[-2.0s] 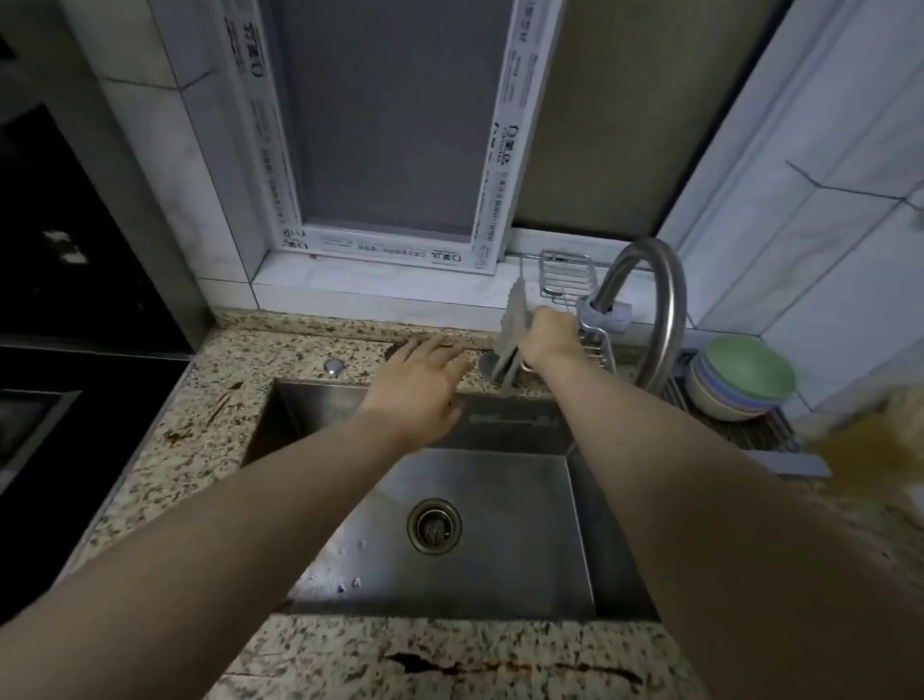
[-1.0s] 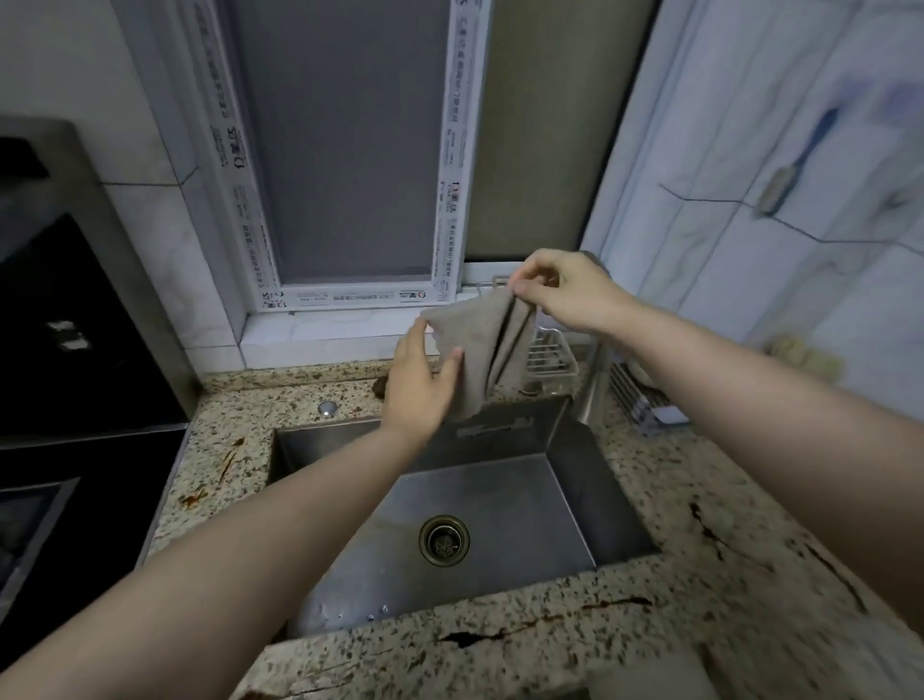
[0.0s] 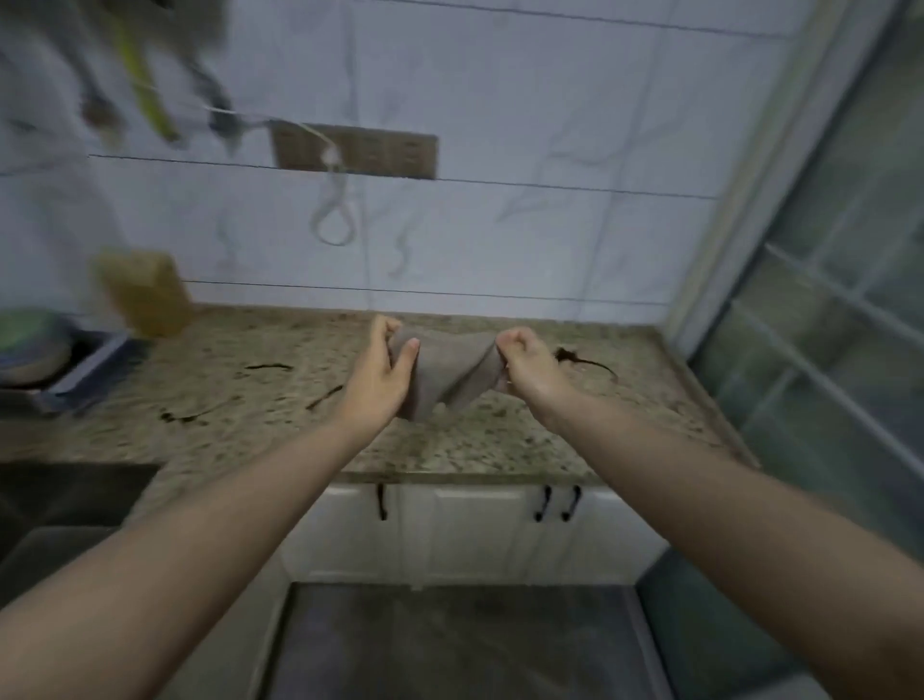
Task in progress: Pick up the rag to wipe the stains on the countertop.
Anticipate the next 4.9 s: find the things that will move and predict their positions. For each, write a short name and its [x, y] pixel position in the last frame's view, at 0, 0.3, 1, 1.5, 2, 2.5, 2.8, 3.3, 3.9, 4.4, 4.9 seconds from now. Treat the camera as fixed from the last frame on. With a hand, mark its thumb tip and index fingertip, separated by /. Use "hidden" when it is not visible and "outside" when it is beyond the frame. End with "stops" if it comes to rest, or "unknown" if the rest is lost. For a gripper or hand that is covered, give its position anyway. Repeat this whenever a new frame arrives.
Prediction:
gray cloth rag: [448, 369] [624, 457] [685, 474] [665, 434] [660, 425] [637, 367] [650, 394] [644, 386] [645, 374] [638, 370] [617, 373]
left hand: [412, 338]/[401, 340] [590, 396]/[578, 402] [649, 442]/[647, 444] [617, 425]/[617, 414] [617, 424]/[615, 409] [613, 427]/[608, 406] stops
right hand: [501, 336]/[494, 347] [657, 406]/[647, 418] [716, 454]/[715, 445] [638, 422]/[655, 405] [637, 409]/[652, 394] [617, 352]/[619, 339] [630, 382]/[634, 369] [625, 374]/[631, 361] [626, 364]/[635, 352] [622, 357]/[619, 348] [599, 364]/[591, 358]

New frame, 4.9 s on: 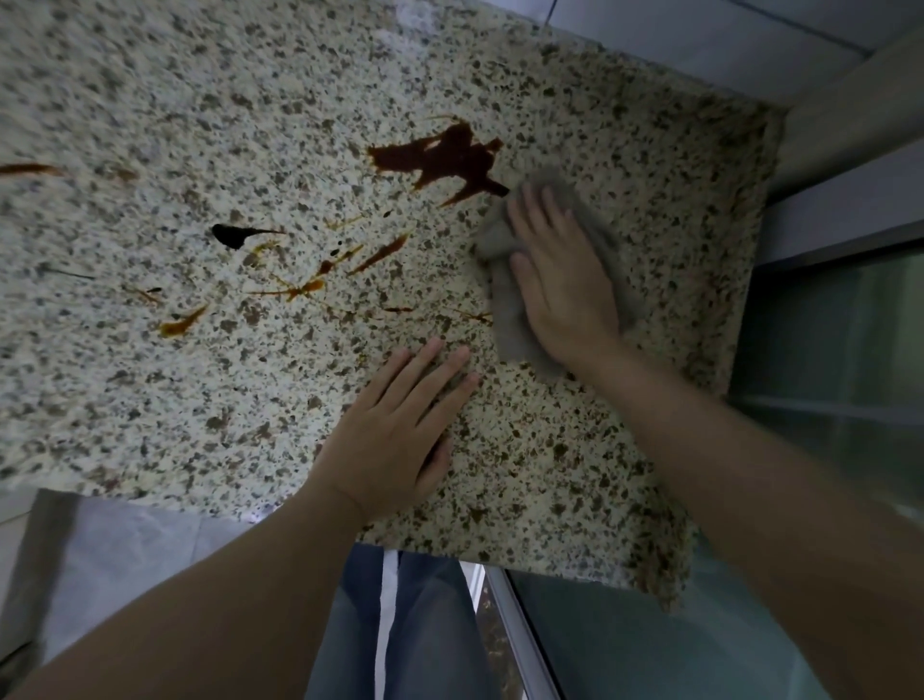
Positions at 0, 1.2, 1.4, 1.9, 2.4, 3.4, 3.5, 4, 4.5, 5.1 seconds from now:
gray cloth rag: [553, 271] [474, 373] [397, 445] [469, 467] [612, 440] [399, 470] [399, 468] [477, 350] [536, 241] [467, 143]
left hand: [447, 430]/[467, 365] [318, 412]/[336, 388] [309, 416]/[327, 381] [299, 411]/[322, 389] [305, 409]/[320, 391] [297, 412]/[322, 375] [298, 415]/[322, 377] [319, 384]/[337, 357] [347, 366]/[361, 327] [350, 359]/[361, 322]
right hand: [514, 240]/[519, 196] [436, 348]/[448, 293] [352, 415]/[369, 358] [439, 434]/[478, 387] [592, 399]/[631, 357] [367, 446]/[398, 392] [366, 447]/[397, 393] [446, 311]/[477, 259] [518, 186]/[528, 155] [410, 104]/[397, 57]

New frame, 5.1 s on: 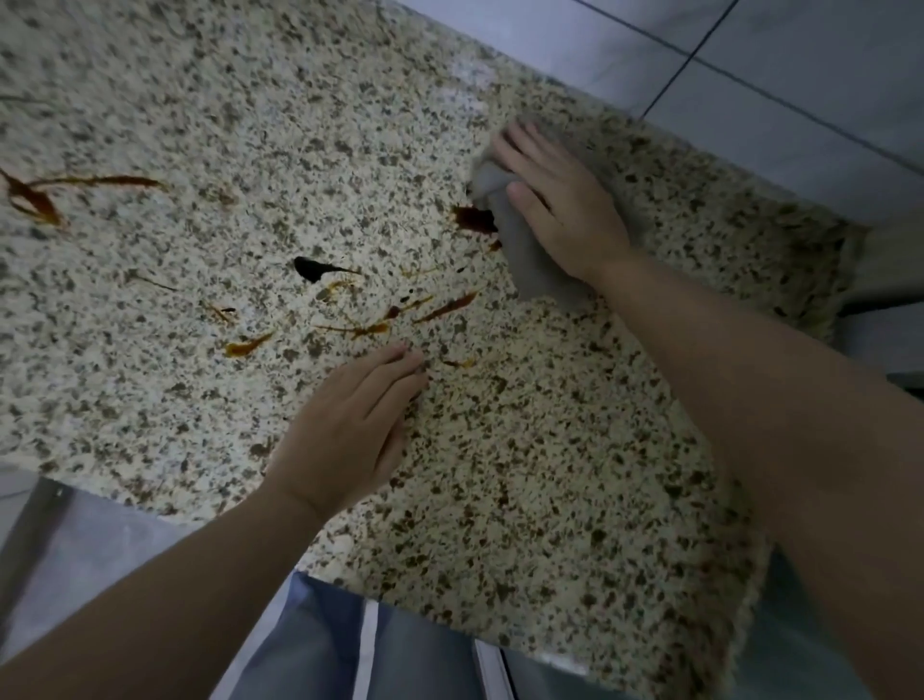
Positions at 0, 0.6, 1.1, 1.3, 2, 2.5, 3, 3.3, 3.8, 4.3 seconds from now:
gray cloth rag: [550, 217] [482, 262] [429, 313] [408, 339] [307, 367] [257, 358] [270, 327] [237, 385] [301, 261] [320, 147]
left hand: [402, 407]/[417, 371] [406, 412]/[416, 375] [348, 393]/[353, 396] [223, 375]/[235, 355] [113, 340]/[146, 319] [107, 351]/[145, 309] [109, 349]/[143, 307] [119, 348]/[148, 310] [128, 341]/[157, 295] [155, 347]/[168, 294]
right hand: [505, 175]/[497, 130] [434, 234]/[415, 199] [364, 300]/[367, 244] [341, 312]/[352, 262] [251, 329]/[285, 274] [198, 329]/[227, 276] [215, 299]/[241, 248] [197, 355]/[233, 300] [249, 230]/[274, 182] [246, 130]/[259, 103]

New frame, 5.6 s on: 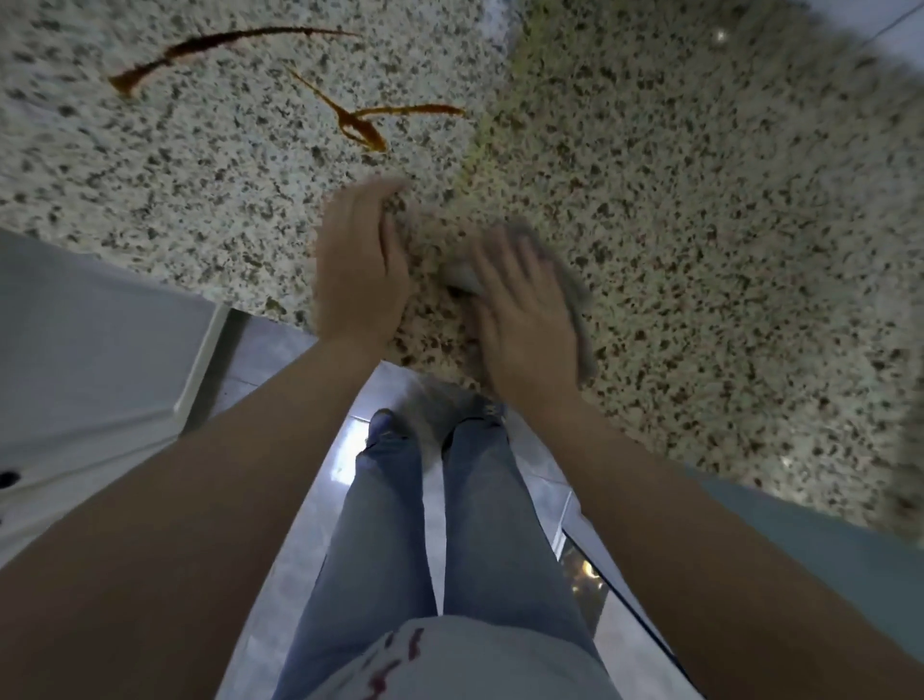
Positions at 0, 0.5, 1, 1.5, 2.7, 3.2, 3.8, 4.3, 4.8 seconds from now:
gray cloth rag: [520, 303] [480, 278] [623, 322] [715, 115] [553, 69] [443, 160] [351, 220] [366, 270] [324, 306]
left hand: [378, 213]/[396, 186] [407, 209]/[421, 188] [517, 253]/[548, 236] [560, 247]/[589, 228] [463, 212]/[477, 199] [294, 230]/[290, 187] [195, 209]/[207, 188] [178, 220]/[189, 196] [168, 254]/[190, 239]
right hand: [486, 292]/[487, 241] [427, 262]/[445, 209] [597, 294]/[613, 248] [679, 87]/[673, 45] [506, 48]/[499, 4] [387, 148]/[378, 106] [300, 202]/[276, 172] [324, 256]/[302, 217] [307, 249]/[310, 246]

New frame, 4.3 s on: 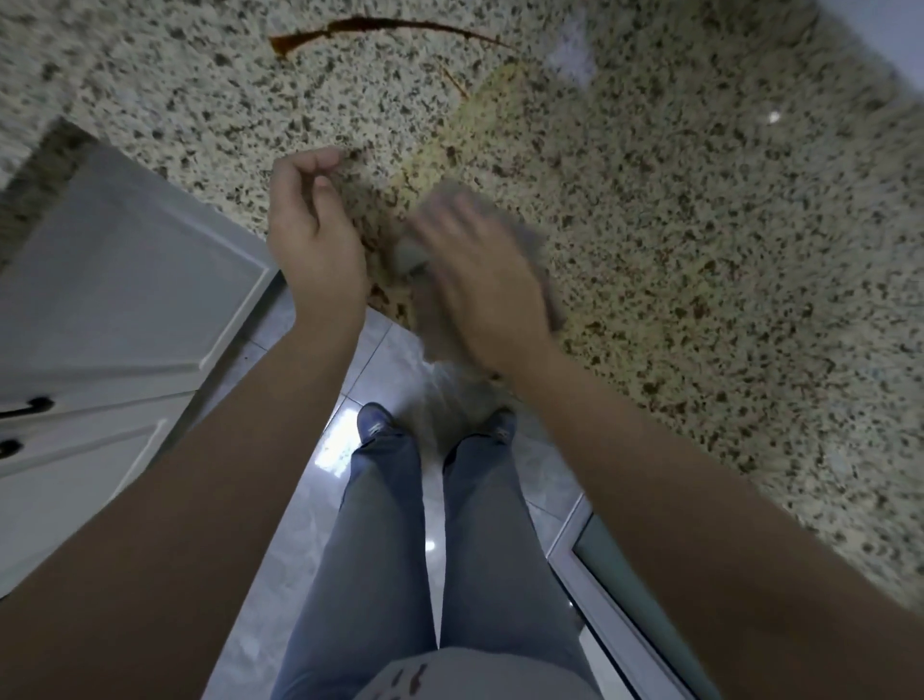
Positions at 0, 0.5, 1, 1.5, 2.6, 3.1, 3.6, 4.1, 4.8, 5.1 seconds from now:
gray cloth rag: [475, 277] [434, 306] [575, 259] [652, 257] [814, 287] [837, 298] [811, 340] [783, 316] [872, 272] [836, 286]
left hand: [316, 192]/[334, 171] [304, 224]/[329, 214] [517, 206]/[526, 230] [614, 144]/[617, 231] [796, 217]/[805, 248] [882, 196]/[892, 194] [879, 235]/[875, 211] [825, 249]/[862, 204] [807, 216]/[833, 193] [820, 198]/[830, 170]
right hand: [439, 255]/[426, 212] [442, 248]/[430, 244] [667, 168]/[555, 180] [703, 220]/[684, 195] [870, 268]/[861, 240] outside/[868, 236] outside/[917, 238] [822, 313]/[773, 318] outside outside/[923, 186]

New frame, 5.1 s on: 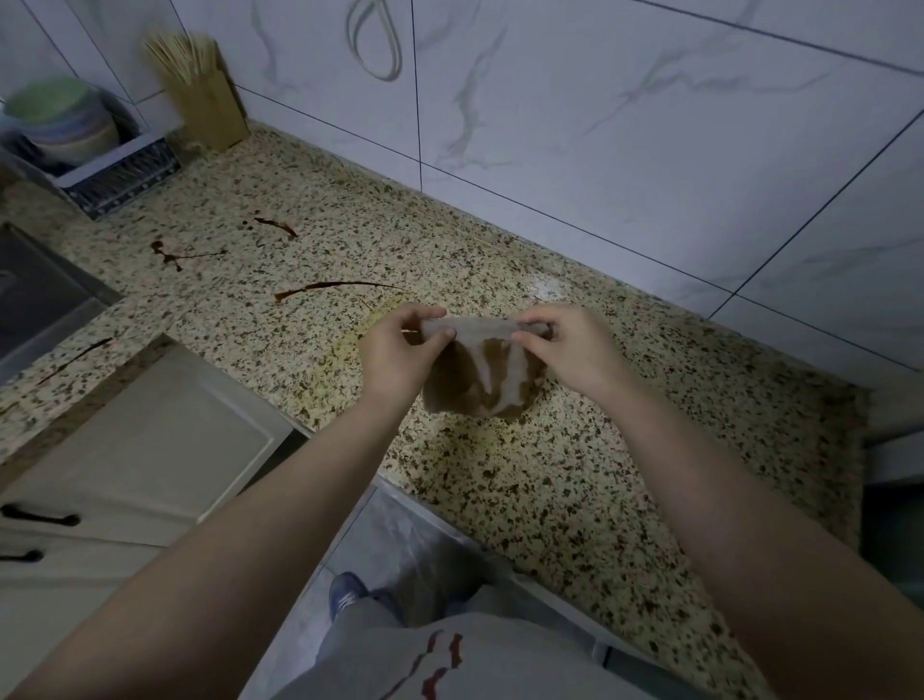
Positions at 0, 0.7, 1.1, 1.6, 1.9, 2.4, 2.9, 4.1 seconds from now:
gray cloth rag: [484, 367] [529, 453] [512, 463] [525, 395] [384, 421] [320, 400] [311, 389] [437, 280]
left hand: [450, 328]/[446, 317] [483, 397]/[480, 394] [420, 405]/[429, 401] [380, 387]/[388, 389] [333, 392]/[340, 390] [266, 398]/[270, 385] [269, 398]/[265, 383] [356, 327]/[346, 306]
right hand: [513, 336]/[507, 322] [551, 392]/[551, 369] [484, 436]/[517, 406] [498, 378]/[518, 353] [350, 410]/[365, 380] [287, 397]/[291, 363] [285, 380]/[292, 348] [416, 272]/[413, 251]

